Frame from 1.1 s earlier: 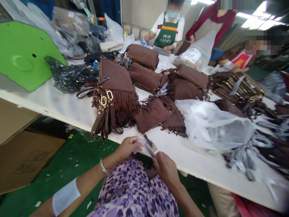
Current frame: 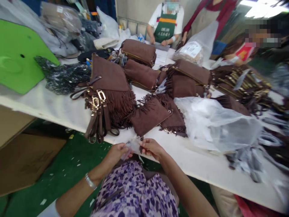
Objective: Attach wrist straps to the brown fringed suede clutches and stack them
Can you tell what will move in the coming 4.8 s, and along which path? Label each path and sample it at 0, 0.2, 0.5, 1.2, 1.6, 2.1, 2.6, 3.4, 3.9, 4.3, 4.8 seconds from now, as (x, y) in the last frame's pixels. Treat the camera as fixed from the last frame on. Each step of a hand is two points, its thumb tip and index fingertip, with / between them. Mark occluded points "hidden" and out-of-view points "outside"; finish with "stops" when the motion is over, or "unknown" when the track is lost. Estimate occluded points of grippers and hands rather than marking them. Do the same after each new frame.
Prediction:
plastic-sleeved brown wrist strap: (139, 151) (134, 151) (122, 149) (124, 148) (124, 147) (124, 148) (124, 148) (123, 148) (124, 149) stops
left hand: (132, 147)/(132, 150) (134, 149)/(134, 152) (135, 152)/(134, 156) (137, 153)/(137, 158) (139, 154)/(135, 155) (135, 153)/(133, 155) (137, 152)/(135, 154) (140, 152)/(139, 153) (140, 153)/(136, 154) (137, 153)/(135, 155) (143, 151)/(140, 153)

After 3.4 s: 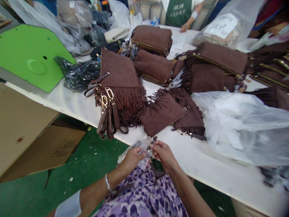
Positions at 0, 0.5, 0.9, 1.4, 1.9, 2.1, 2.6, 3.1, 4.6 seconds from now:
brown fringed suede clutch: (161, 115) (161, 115) (161, 115) (161, 115) (161, 115) (161, 115) (161, 116) (160, 122) (159, 122)
plastic-sleeved brown wrist strap: (131, 149) (131, 150) (130, 151) (130, 152) (130, 152) (131, 153) (128, 155) (123, 155) (123, 155)
small clear plastic wrapper: (145, 146) (146, 146) (146, 145) (148, 145) (151, 151) (153, 151) (151, 149) (145, 152) (145, 152)
left hand: (149, 154)/(147, 154) (149, 155)/(144, 155) (145, 154)/(143, 156) (151, 153)/(148, 155) (154, 146)/(154, 149) (157, 144)/(156, 147) (152, 146)/(153, 151) (145, 149)/(145, 154) (147, 148)/(146, 149)
right hand: (150, 145)/(154, 147) (151, 144)/(155, 148) (151, 145)/(156, 148) (150, 145)/(155, 148) (157, 146)/(155, 147) (158, 149)/(157, 148) (157, 147)/(154, 143) (147, 153)/(147, 154) (151, 146)/(150, 145)

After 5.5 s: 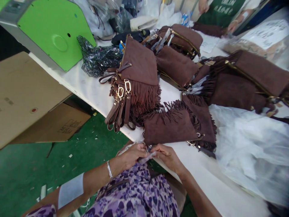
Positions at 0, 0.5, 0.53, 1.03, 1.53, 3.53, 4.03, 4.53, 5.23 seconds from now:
brown fringed suede clutch: (169, 126) (169, 127) (169, 127) (169, 127) (169, 127) hidden hidden (176, 131) (167, 130)
plastic-sleeved brown wrist strap: (130, 147) (128, 148) (128, 148) (127, 151) (126, 149) hidden hidden (134, 152) (125, 153)
small clear plastic wrapper: (148, 157) (147, 156) (147, 156) (148, 151) (148, 152) hidden hidden (149, 149) (145, 152)

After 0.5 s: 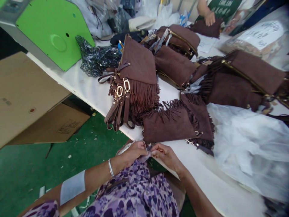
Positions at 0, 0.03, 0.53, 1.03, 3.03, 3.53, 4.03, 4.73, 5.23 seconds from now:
brown fringed suede clutch: (168, 125) (168, 125) (168, 125) (168, 125) hidden hidden (175, 129) (166, 128) (165, 127)
plastic-sleeved brown wrist strap: (128, 146) (128, 146) (126, 149) (126, 147) hidden hidden (133, 150) (125, 151) (125, 151)
small clear plastic wrapper: (147, 154) (147, 154) (148, 149) (147, 149) hidden hidden (148, 147) (145, 150) (146, 150)

